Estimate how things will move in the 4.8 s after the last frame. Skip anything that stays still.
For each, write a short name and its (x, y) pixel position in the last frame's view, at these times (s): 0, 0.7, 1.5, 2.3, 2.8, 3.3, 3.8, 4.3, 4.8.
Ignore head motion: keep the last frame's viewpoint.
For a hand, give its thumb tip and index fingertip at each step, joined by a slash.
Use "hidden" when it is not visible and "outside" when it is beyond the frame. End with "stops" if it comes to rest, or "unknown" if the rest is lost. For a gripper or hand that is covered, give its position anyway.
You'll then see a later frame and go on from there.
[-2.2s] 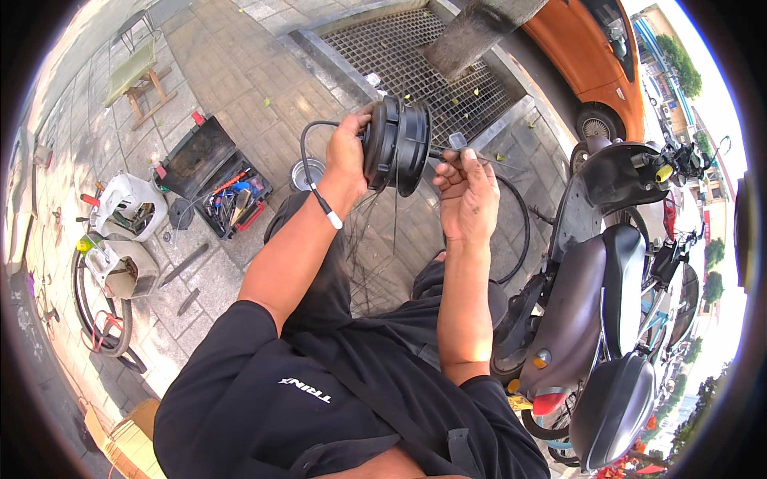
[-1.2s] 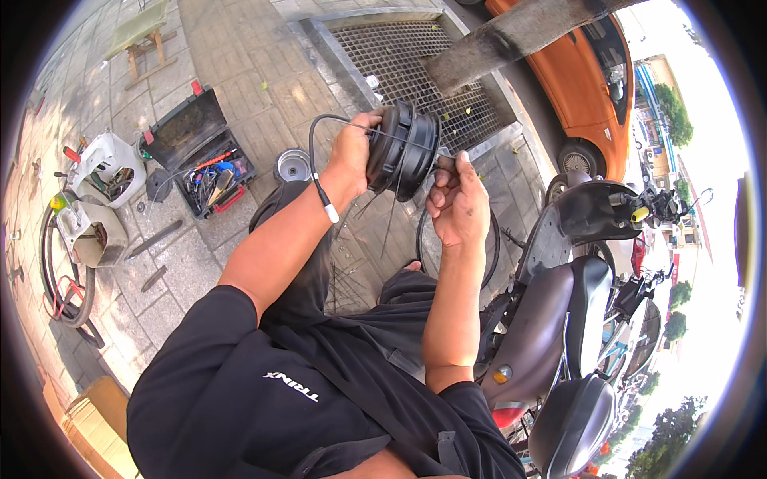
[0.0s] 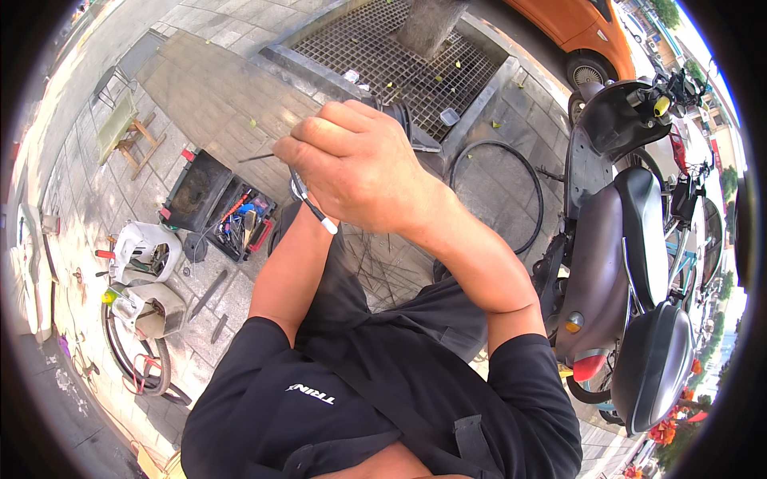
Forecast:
black hub motor with cable and spokes: (393, 122) (366, 137) (397, 178) (398, 194) (449, 182) (485, 189) (523, 197) (531, 198) (532, 197)
left hand: (333, 119)/(359, 113) (337, 117)/(361, 108) (368, 156)/(390, 158) (381, 182)/(403, 185) (405, 182)/(423, 182) (419, 198)/(430, 194) (430, 208)/(426, 211) (444, 211)/(437, 210) (445, 204)/(436, 200)
right hand: (316, 178)/(283, 156) (421, 240)/(416, 225) (441, 116)/(428, 107) (426, 154)/(421, 143) (436, 159)/(437, 144) (502, 153)/(503, 141) (570, 189)/(567, 180) (584, 210)/(582, 201) (578, 216)/(576, 207)

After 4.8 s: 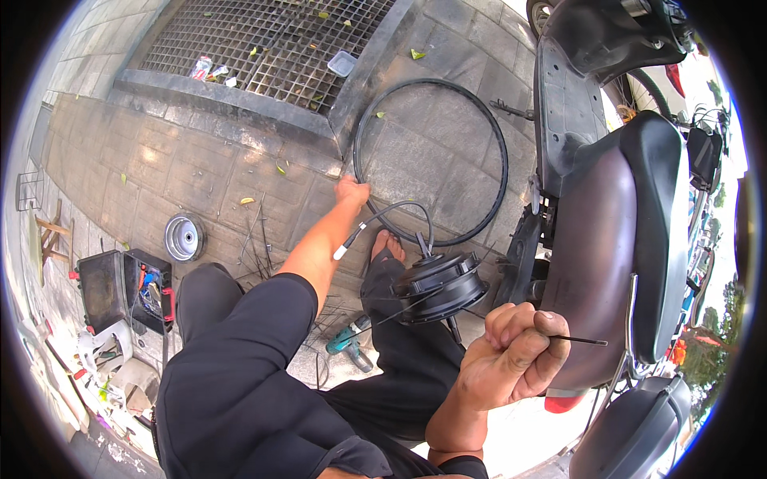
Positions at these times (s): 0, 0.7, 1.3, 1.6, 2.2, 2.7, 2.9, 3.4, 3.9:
black hub motor with cable and spokes: (441, 286) (427, 350) (406, 353) (386, 344) (341, 318) (307, 311) (304, 314) (322, 311) (318, 311)
black wheel rim: (430, 162) (381, 172) (297, 278) (247, 289) (215, 275) (215, 273) (207, 271) (217, 296) (203, 289)
left hand: (368, 187)/(356, 184) (332, 146)/(323, 105) (283, 263)/(273, 229) (237, 254)/(230, 245) (216, 276)/(235, 247) (173, 247)/(221, 228) (191, 249)/(212, 228) (202, 286)/(224, 250) (221, 303)/(229, 276)
right hand: (541, 339)/(542, 312) (531, 305)/(536, 274) (544, 290)/(543, 256) (520, 272)/(516, 231) (427, 239)/(414, 203) (370, 227)/(348, 193) (359, 226)/(341, 193) (384, 227)/(372, 192) (381, 228)/(366, 193)

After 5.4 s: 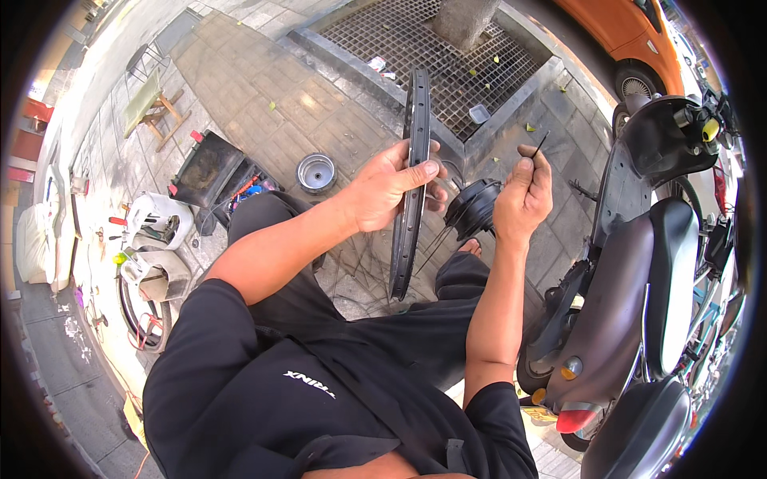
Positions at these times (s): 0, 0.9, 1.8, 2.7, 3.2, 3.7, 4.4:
black hub motor with cable and spokes: (473, 207) (477, 212) (462, 211) (419, 222) (417, 223) (414, 225) (400, 203)
black wheel rim: (411, 183) (418, 176) (431, 162) (424, 167) (418, 171) stops
left hand: (435, 163)/(439, 152) (434, 160)/(429, 155) (443, 184)/(442, 168) (434, 187)/(428, 183) (430, 185)/(420, 184) (425, 184)/(419, 168) (401, 176)/(406, 166)
right hand: (526, 163)/(523, 150) (528, 163)/(525, 150) (499, 167)/(497, 156) (435, 188)/(434, 174) (427, 188)/(426, 171) (422, 184)/(419, 168) (400, 175)/(393, 168)

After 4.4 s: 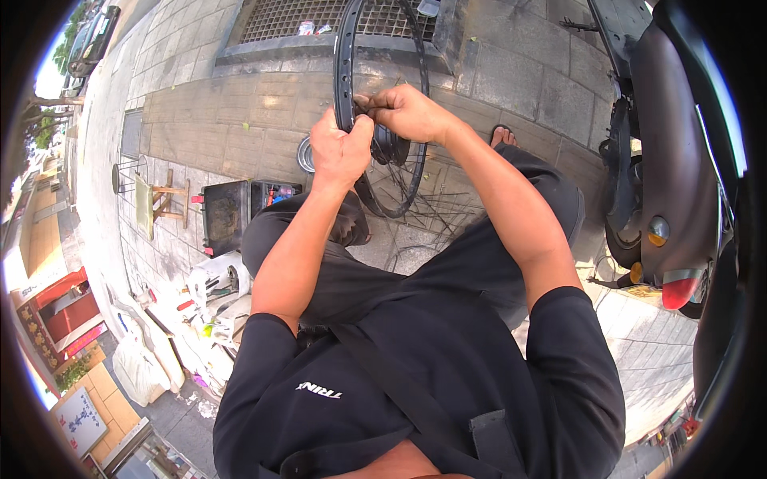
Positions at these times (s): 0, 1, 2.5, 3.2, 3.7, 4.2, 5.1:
black hub motor with cable and spokes: (388, 140) (393, 151) (362, 105) (341, 86) (321, 117) (352, 133) (350, 131)
black wheel rim: (381, 102) (395, 99) (341, 107) (321, 91) (342, 71) (362, 87) (361, 90)
small metal spoke nipple: hidden hidden hidden hidden hidden (379, 51) (361, 61)
left hand: (364, 117)/(365, 105) (386, 127)/(383, 109) (337, 96)/(331, 81) (330, 121)/(325, 90) (363, 109)/(350, 88) (405, 109)/(387, 86) (400, 103)/(383, 80)
right hand: (369, 116)/(360, 112) (390, 130)/(397, 131) (458, 168)/(456, 165) (441, 185)/(435, 182) (456, 195)/(463, 187) (384, 54)/(381, 41) (365, 60)/(364, 51)

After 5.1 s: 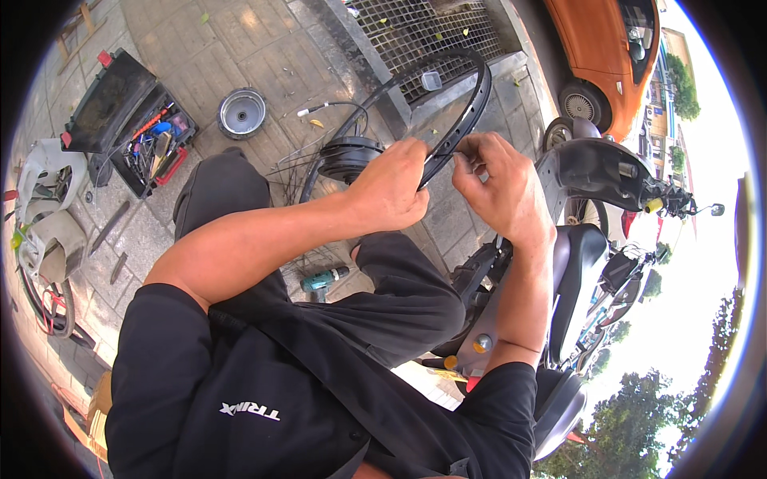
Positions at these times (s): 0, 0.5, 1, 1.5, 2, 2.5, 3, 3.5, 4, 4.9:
black hub motor with cable and spokes: (351, 159) (352, 159) (352, 159) (354, 154) (396, 177) (395, 177) (363, 157) (359, 161) (375, 154) (368, 146)
black wheel rim: (398, 141) (399, 144) (399, 143) (395, 164) (377, 167) (383, 166) (392, 135) (397, 127) (406, 127) (413, 134)
left hand: (421, 187)/(423, 155) (422, 190)/(425, 159) (421, 191)/(418, 163) (411, 177)/(410, 149) (390, 155)/(402, 143) (388, 153)/(399, 147) (382, 149)/(392, 138) (372, 156)/(396, 133) (382, 157)/(405, 136) (390, 159)/(413, 134)
right hand: (464, 161)/(467, 152) (457, 163)/(469, 155) (445, 154)/(469, 164) (468, 164)/(477, 157) (453, 169)/(446, 151) (407, 137)/(418, 118) (326, 172)/(314, 180) (356, 177)/(353, 182) (370, 166)/(372, 177) (359, 163)/(358, 159)

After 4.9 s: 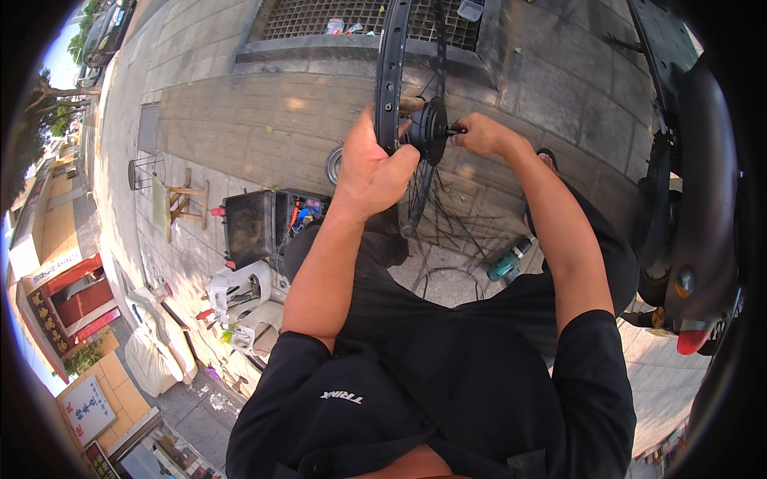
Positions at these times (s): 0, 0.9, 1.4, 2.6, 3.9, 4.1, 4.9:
black hub motor with cable and spokes: (428, 131) (423, 112) (428, 106) (430, 95) (434, 98) (431, 99) (424, 97)
black wheel rim: (410, 105) (397, 112) (387, 119) (396, 104) (401, 100) (401, 100) (403, 89)
thin black spoke: hidden hidden hidden hidden (462, 122) (437, 123) (421, 120)
left hand: (410, 146)/(412, 105) (386, 113)/(390, 77) (360, 98)/(371, 57) (370, 107)/(374, 63) (371, 102)/(374, 62) (381, 104)/(383, 65) (391, 99)/(388, 66)
right hand: (456, 142)/(457, 137) (466, 148)/(466, 140) (480, 224)/(488, 223) (489, 188)/(497, 195) (469, 116)/(465, 121) (456, 117)/(453, 123) (439, 111)/(436, 122)

